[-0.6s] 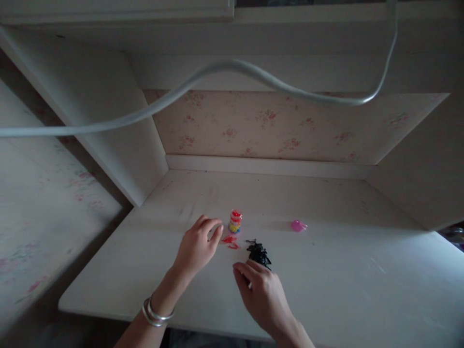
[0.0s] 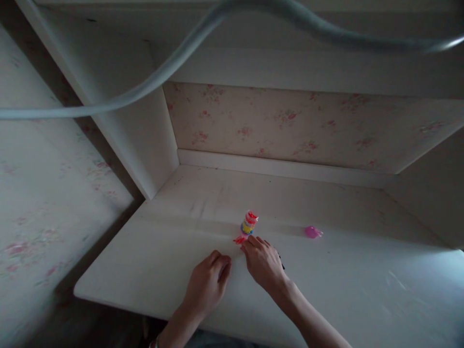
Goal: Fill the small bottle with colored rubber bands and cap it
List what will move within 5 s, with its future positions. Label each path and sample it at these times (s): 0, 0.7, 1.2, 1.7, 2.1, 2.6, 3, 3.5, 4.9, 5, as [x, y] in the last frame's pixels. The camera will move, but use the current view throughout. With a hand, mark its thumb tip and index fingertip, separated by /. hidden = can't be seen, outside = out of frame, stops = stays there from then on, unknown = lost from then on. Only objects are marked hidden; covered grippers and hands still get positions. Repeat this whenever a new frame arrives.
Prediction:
red rubber band: [242, 246] [252, 214] hidden hidden hidden hidden hidden hidden hidden hidden
left hand: [228, 264]/[232, 267] [227, 267]/[231, 268] [227, 266]/[231, 268] [239, 248]/[238, 248] [236, 240]/[236, 243] [236, 239]/[237, 242] [234, 238]/[233, 239] [235, 238]/[235, 241] [256, 210]/[256, 212] [256, 209]/[255, 211]
right hand: [246, 248]/[244, 252] [257, 213]/[251, 214] [264, 220]/[257, 221] [250, 293]/[243, 299] [253, 291]/[245, 299] stops

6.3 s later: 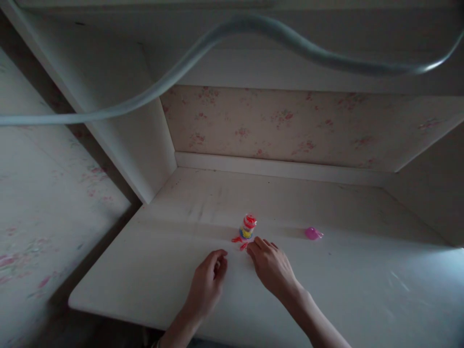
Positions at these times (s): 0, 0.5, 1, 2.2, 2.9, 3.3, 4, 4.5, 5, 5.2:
small clear bottle of colored rubber bands: [248, 227] [248, 227] [248, 227] [248, 227] [248, 227] [248, 227] [248, 227] [248, 227] [248, 227] [239, 207]
red rubber band: [244, 246] [252, 217] hidden hidden hidden hidden hidden hidden hidden hidden
red rubber band: hidden [243, 246] [243, 246] [250, 241] [253, 217] hidden hidden hidden hidden hidden
left hand: [225, 260]/[228, 256] [226, 262]/[229, 257] [226, 262]/[229, 260] [246, 238]/[247, 240] [243, 222]/[252, 216] [239, 229]/[252, 219] [229, 250]/[234, 248] [226, 264]/[231, 265] [231, 209]/[219, 202] [243, 197]/[229, 193]
right hand: [251, 249]/[250, 255] [255, 219]/[251, 221] [266, 215]/[263, 220] [280, 285]/[274, 288] [279, 285]/[272, 288] [279, 284]/[272, 287] [260, 262]/[256, 266] [250, 251]/[246, 253] [256, 196]/[254, 199] [259, 201]/[256, 203]

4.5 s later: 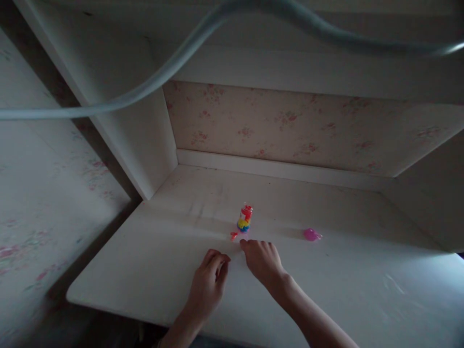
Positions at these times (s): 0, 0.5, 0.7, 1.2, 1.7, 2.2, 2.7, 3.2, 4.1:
small clear bottle of colored rubber bands: [245, 219] [245, 219] [239, 206] [242, 208] [244, 219] stops
red rubber band: hidden [241, 186] [241, 186] [241, 186] [241, 186] [241, 186] [241, 186] [244, 190] [246, 194]
left hand: [226, 262]/[231, 263] [232, 208]/[220, 201] [244, 197]/[230, 192] [247, 211]/[244, 199] [251, 228]/[248, 210] [249, 232]/[247, 215] [229, 234]/[230, 224] [226, 232]/[230, 234] [245, 209]/[246, 206]
right hand: [250, 250]/[246, 252] [258, 196]/[255, 198] [260, 201]/[257, 203] [252, 195]/[253, 197] [237, 191]/[238, 188] [249, 195]/[247, 197] [251, 210]/[246, 214] [246, 212]/[243, 221] [250, 202]/[244, 196]

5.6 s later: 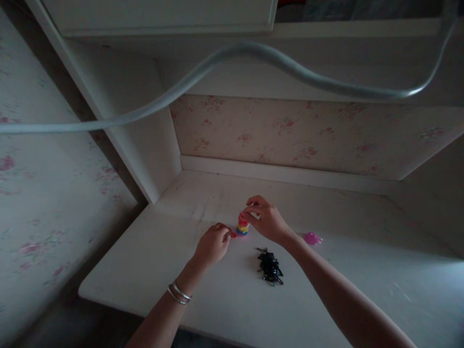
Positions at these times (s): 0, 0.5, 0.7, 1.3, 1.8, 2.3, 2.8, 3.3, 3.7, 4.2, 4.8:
red rubber band: [233, 234] [232, 234] [232, 227] [246, 213] hidden hidden hidden hidden hidden hidden hidden
red rubber band: hidden hidden hidden hidden [237, 234] [234, 233] [227, 244] [244, 213] hidden hidden hidden
left hand: [227, 235]/[232, 234] [226, 234]/[229, 236] [228, 228]/[231, 230] [243, 212]/[246, 213] [228, 221]/[239, 215] [214, 256]/[220, 254] [218, 260]/[223, 257] stops
right hand: [245, 213]/[242, 215] [249, 205]/[243, 214] [262, 202]/[253, 210] [297, 234]/[284, 241] [276, 238]/[267, 241] [237, 244]/[233, 235] [233, 244]/[232, 249] [249, 213]/[245, 214] [252, 217]/[241, 220] [261, 225]/[248, 224] [260, 228]/[254, 232]

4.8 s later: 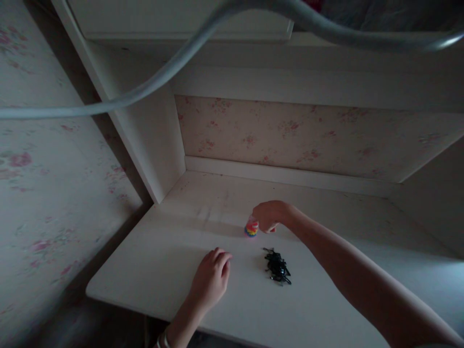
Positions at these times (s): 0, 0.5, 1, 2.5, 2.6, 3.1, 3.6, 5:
left hand: [227, 262]/[234, 259] [227, 262]/[234, 260] [243, 262]/[247, 263] [254, 210]/[255, 211] [254, 209]/[256, 211] [255, 208]/[256, 210] [248, 252]/[250, 254] [257, 272]/[258, 272]
right hand: [270, 228]/[263, 232] [268, 223]/[253, 218] [283, 224]/[275, 221] [286, 254]/[279, 253] [286, 256]/[279, 254] [286, 254]/[282, 256] [290, 246]/[286, 250] [283, 239]/[280, 243]

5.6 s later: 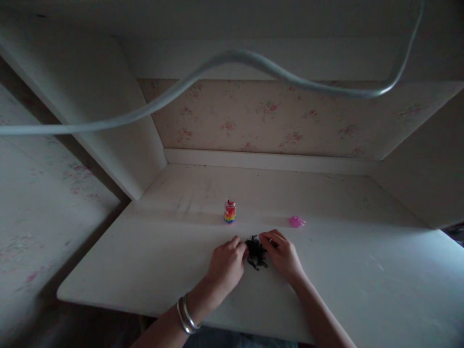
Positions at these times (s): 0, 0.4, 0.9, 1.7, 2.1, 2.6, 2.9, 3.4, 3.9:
black rubber band: hidden [241, 224] [230, 198] [232, 201] hidden hidden hidden hidden hidden
black rubber band: hidden hidden hidden hidden hidden [253, 226] [232, 200] hidden hidden
left hand: [244, 251]/[246, 256] [236, 227]/[236, 229] [224, 198]/[225, 199] [223, 203]/[226, 201] [240, 260]/[245, 261] [245, 274]/[248, 274] [244, 273]/[246, 276] [243, 273]/[245, 276] [246, 248]/[249, 250]
right hand: [262, 237]/[259, 241] [263, 237]/[259, 240] [260, 247]/[256, 246] [260, 244]/[256, 247] [262, 242]/[259, 243] [257, 223]/[256, 224] [236, 196]/[235, 197] [243, 198]/[242, 198] [267, 231]/[265, 235]

